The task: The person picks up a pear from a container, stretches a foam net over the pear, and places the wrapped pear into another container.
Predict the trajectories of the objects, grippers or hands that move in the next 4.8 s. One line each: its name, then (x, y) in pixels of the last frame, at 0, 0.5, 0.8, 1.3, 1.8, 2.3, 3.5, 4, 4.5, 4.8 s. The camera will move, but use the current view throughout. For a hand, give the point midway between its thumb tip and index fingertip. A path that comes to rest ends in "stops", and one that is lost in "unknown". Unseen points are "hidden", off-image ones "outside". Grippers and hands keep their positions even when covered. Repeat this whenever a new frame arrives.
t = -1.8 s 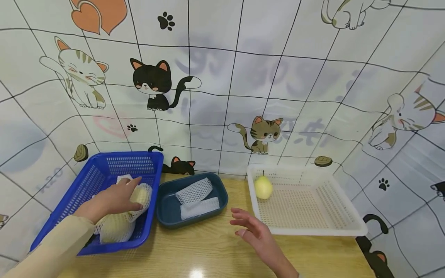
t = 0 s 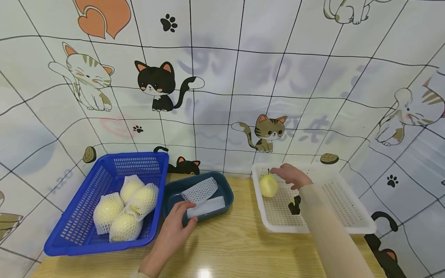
yellow pear: (268, 185) (269, 186) (270, 187) (274, 186) (276, 177) (272, 183) (228, 242) (220, 261) (220, 264) (222, 266)
left hand: (199, 211) (195, 214) (193, 216) (193, 216) (193, 216) (192, 217) (194, 219) (196, 220) (199, 214) (202, 208)
right hand: (279, 170) (270, 182) (271, 188) (274, 185) (277, 175) (274, 178) (229, 235) (221, 253) stops

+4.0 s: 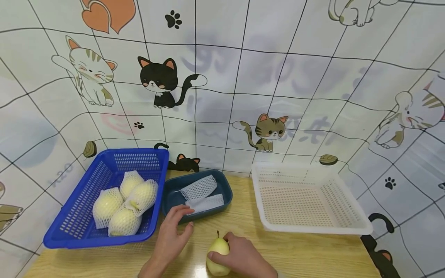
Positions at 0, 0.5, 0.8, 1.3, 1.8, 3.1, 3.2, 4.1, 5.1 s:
white foam net sleeve: (199, 188) (199, 188) (199, 188) (199, 188) (205, 186) (207, 197) (211, 200) (215, 210) (219, 221)
left hand: (195, 218) (199, 211) (201, 206) (199, 197) (202, 192) (203, 199) (206, 201) (215, 209) (207, 211)
right hand: (219, 250) (219, 252) (219, 252) (220, 253) (231, 239) (227, 216) (223, 214) (218, 214) (233, 210)

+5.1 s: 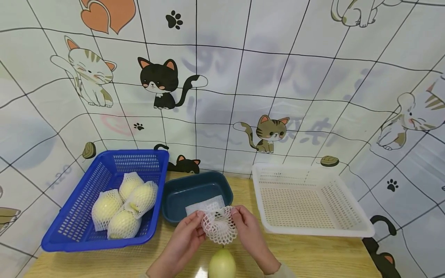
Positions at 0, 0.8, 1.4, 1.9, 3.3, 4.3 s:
yellow pear: (222, 266) (222, 266) (222, 266) (222, 266) (222, 266) (219, 257)
white foam net sleeve: (220, 224) (221, 220) (221, 224) (223, 227) (221, 238) (221, 236)
left hand: (208, 214) (209, 218) (212, 228) (217, 236) (218, 265) (214, 259)
right hand: (233, 212) (240, 216) (234, 235) (234, 236) (235, 252) (231, 261)

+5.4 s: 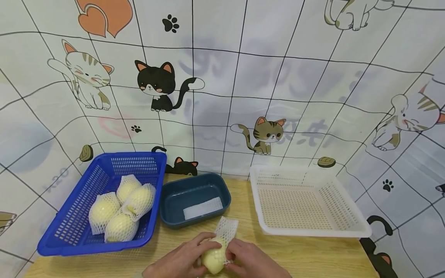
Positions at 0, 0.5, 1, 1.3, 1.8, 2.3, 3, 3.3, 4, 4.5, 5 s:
yellow pear: (215, 256) (216, 250) (217, 239) (216, 226) (219, 227) (223, 227) (227, 225) (227, 225) (230, 221) (228, 223) (221, 222)
white foam net sleeve: (222, 239) (221, 232) (219, 221) (220, 216) (223, 216) (226, 216) (229, 213) (229, 213) (229, 214) (228, 215) (220, 215)
left hand: (219, 259) (217, 254) (219, 241) (218, 232) (220, 233) (219, 229) (217, 225) (215, 223) (221, 241) (211, 214) (215, 214)
right hand: (229, 264) (234, 257) (235, 241) (230, 245) (239, 216) (229, 219) (233, 219) (234, 218) (238, 214) (235, 217) (232, 215)

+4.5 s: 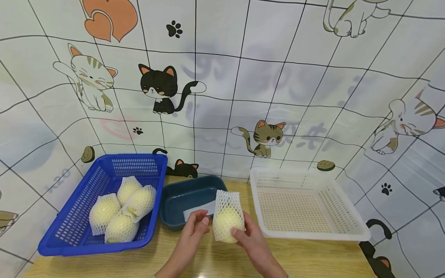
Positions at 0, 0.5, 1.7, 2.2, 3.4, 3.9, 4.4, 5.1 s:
yellow pear: (228, 225) (221, 223) (214, 220) (216, 222) (228, 220) (229, 219) (230, 217) (217, 214)
white foam net sleeve: (228, 216) (220, 216) (215, 218) (218, 222) (228, 219) (229, 218) (230, 216) (217, 214)
left hand: (211, 216) (215, 215) (212, 213) (216, 215) (219, 218) (219, 229) (222, 233) (212, 212)
right hand: (235, 219) (232, 216) (221, 241) (236, 221) (236, 212) (238, 210) (241, 208) (229, 214)

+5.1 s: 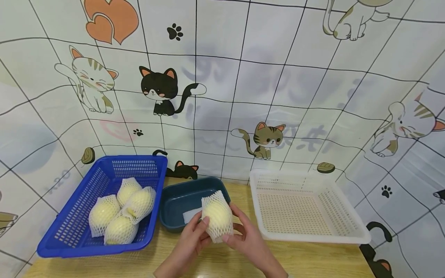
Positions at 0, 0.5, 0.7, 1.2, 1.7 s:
yellow pear: (217, 216) (214, 213) (214, 214) (187, 207) (121, 175)
white foam net sleeve: (217, 216) (214, 214) (213, 215) (188, 208) (122, 176)
left hand: (211, 214) (208, 211) (207, 210) (187, 201) (127, 176)
right hand: (229, 216) (228, 226) (225, 230) (234, 230) (235, 231)

